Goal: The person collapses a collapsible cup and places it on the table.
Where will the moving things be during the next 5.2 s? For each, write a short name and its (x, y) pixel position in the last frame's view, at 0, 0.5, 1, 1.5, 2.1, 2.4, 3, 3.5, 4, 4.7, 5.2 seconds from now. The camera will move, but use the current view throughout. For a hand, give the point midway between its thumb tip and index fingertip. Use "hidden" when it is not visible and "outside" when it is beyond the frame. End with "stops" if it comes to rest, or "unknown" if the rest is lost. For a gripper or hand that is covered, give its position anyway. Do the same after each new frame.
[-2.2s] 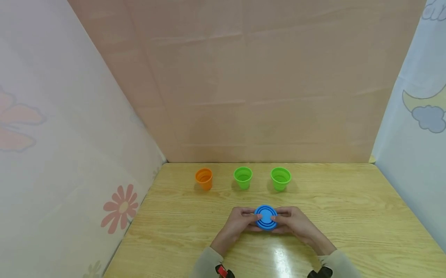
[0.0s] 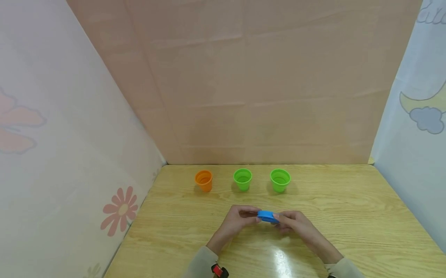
blue collapsible cup: (268, 217) (269, 221) (269, 224) (269, 221) (271, 221) (272, 218) (285, 209) (298, 206) (310, 202) (322, 194) (324, 192)
left hand: (265, 218) (266, 217) (265, 220) (266, 219) (266, 219) (267, 216) (280, 208) (294, 205) (306, 201) (318, 193) (320, 190)
right hand: (278, 221) (278, 222) (282, 222) (282, 222) (283, 223) (285, 221) (301, 212) (316, 208) (329, 203) (340, 196) (339, 191)

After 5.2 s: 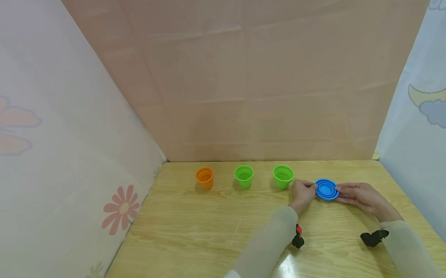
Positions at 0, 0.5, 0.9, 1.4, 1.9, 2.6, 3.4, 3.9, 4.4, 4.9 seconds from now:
left hand: (323, 188) (318, 184) (318, 184) (317, 183) (316, 184) (315, 202) (275, 189) (279, 183) (281, 176) (285, 176)
right hand: (343, 189) (337, 186) (336, 185) (336, 185) (339, 184) (340, 177) (314, 181) (299, 182) (295, 178) (294, 178)

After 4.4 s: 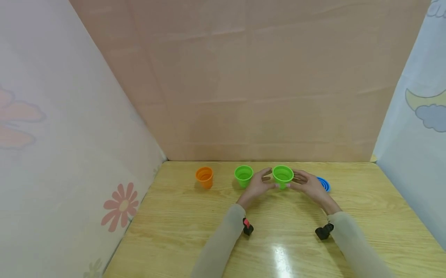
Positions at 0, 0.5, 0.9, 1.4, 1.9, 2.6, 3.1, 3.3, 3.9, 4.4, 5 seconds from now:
green collapsible cup: (283, 177) (283, 176) (284, 178) (280, 186) (272, 199) (266, 208) (263, 201) (263, 199) (262, 209) stops
left hand: (280, 177) (284, 177) (286, 178) (282, 187) (273, 201) (266, 210) (264, 202) (263, 199) (262, 204) (264, 204) (260, 203)
right hand: (294, 178) (293, 178) (294, 180) (290, 188) (285, 202) (277, 212) (274, 205) (274, 202) (276, 201) (276, 201) (278, 204)

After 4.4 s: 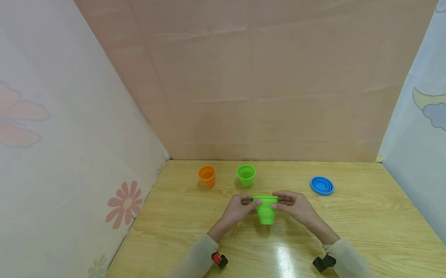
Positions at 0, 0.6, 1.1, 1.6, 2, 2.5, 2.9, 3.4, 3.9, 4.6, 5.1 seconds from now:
right hand: (278, 201) (280, 204) (279, 207) (278, 206) (277, 205) (279, 204) (279, 203) (279, 204) (278, 205) (278, 208) (279, 210)

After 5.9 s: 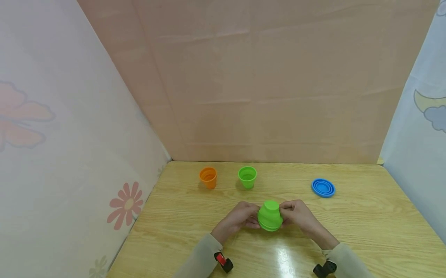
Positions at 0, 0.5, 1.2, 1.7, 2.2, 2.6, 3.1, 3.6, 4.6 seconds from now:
green collapsible cup: (270, 215) (266, 215) (267, 213) (269, 210) (268, 209) (267, 207) (268, 207) (271, 207) (267, 206)
left hand: (268, 216) (265, 212) (266, 207) stops

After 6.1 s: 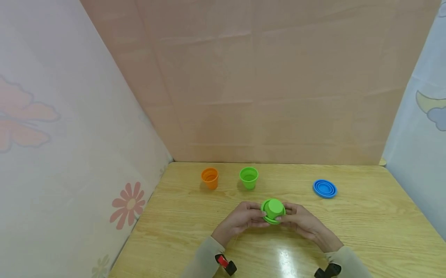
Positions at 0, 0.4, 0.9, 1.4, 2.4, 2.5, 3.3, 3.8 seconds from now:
left hand: (273, 216) (271, 214) (272, 208) (274, 210) (273, 217) (273, 217) (270, 211) (268, 208)

